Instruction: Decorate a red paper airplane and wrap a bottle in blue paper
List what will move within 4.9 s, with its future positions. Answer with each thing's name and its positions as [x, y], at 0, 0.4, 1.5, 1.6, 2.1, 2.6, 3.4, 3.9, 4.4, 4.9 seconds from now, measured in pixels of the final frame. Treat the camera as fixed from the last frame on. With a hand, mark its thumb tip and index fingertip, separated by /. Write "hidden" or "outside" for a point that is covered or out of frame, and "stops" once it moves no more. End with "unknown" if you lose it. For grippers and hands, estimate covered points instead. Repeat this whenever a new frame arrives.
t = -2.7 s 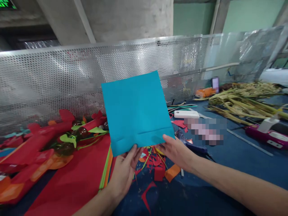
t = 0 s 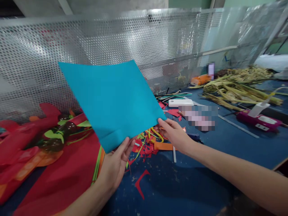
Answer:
blue paper sheet: [116, 103] [135, 99] [133, 118] [132, 119] [133, 123] [134, 101] [126, 133] [115, 146] [107, 165] [104, 163]
left hand: [128, 137]/[123, 132] [124, 128]/[120, 133] [119, 127]/[114, 126] [117, 128]/[113, 126] [109, 126]/[107, 121] [107, 121]/[88, 110] [107, 130]/[90, 108] [96, 138]/[100, 131] [100, 146]/[106, 145] [82, 138]/[85, 141]
right hand: [156, 117]/[159, 126] [164, 107]/[166, 114] [158, 118]/[160, 117] [158, 119]/[161, 118] [154, 132]/[155, 133] [165, 110]/[162, 110] [156, 129]/[151, 129] [130, 133]/[126, 127] [106, 143]/[109, 149] [136, 136]/[136, 143]

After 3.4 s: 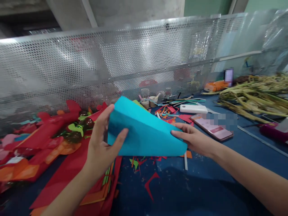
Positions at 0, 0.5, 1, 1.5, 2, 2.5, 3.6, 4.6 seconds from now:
blue paper sheet: [142, 132] [134, 143] [128, 158] [123, 156] [122, 156] [124, 164] [128, 145] [130, 120]
left hand: [126, 128]/[114, 106] [119, 133]/[122, 128] [123, 140]/[127, 140] [108, 131]/[109, 135] [102, 133]/[106, 126] [102, 144]/[109, 136] [115, 118]/[115, 114] [123, 91]/[122, 92]
right hand: [170, 131]/[164, 132] [148, 133]/[144, 126] [128, 139]/[129, 144] [151, 136]/[151, 142] [168, 135]/[168, 142] [160, 138]/[155, 141] [163, 122]/[166, 121] [161, 105]/[161, 110]

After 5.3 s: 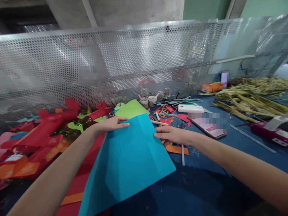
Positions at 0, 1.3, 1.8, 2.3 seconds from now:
blue paper sheet: [128, 159] [121, 160] [121, 160] [122, 157]
yellow-handled scissors: hidden [165, 123] [168, 113] [158, 131]
left hand: [132, 126]/[132, 126] [131, 129]/[134, 125] [131, 129]/[135, 125] [129, 122]/[130, 117]
right hand: [150, 137]/[153, 139] [160, 134]/[164, 134] [156, 117]/[157, 116] [146, 139]/[155, 136]

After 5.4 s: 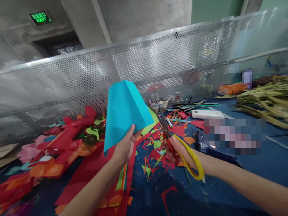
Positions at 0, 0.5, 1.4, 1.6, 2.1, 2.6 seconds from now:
blue paper sheet: [125, 113] [118, 116] [130, 120] [129, 120] [127, 121] [128, 118]
left hand: [135, 123]/[128, 115] [136, 123]/[129, 115] [144, 129]/[142, 123] [145, 128]/[142, 122] [146, 128]/[142, 121] [146, 128]/[144, 124]

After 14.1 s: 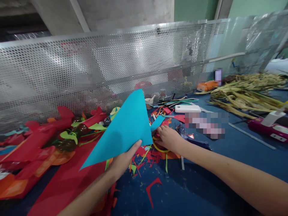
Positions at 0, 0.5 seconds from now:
right hand: [153, 140]/[152, 134] [158, 115]/[157, 117]

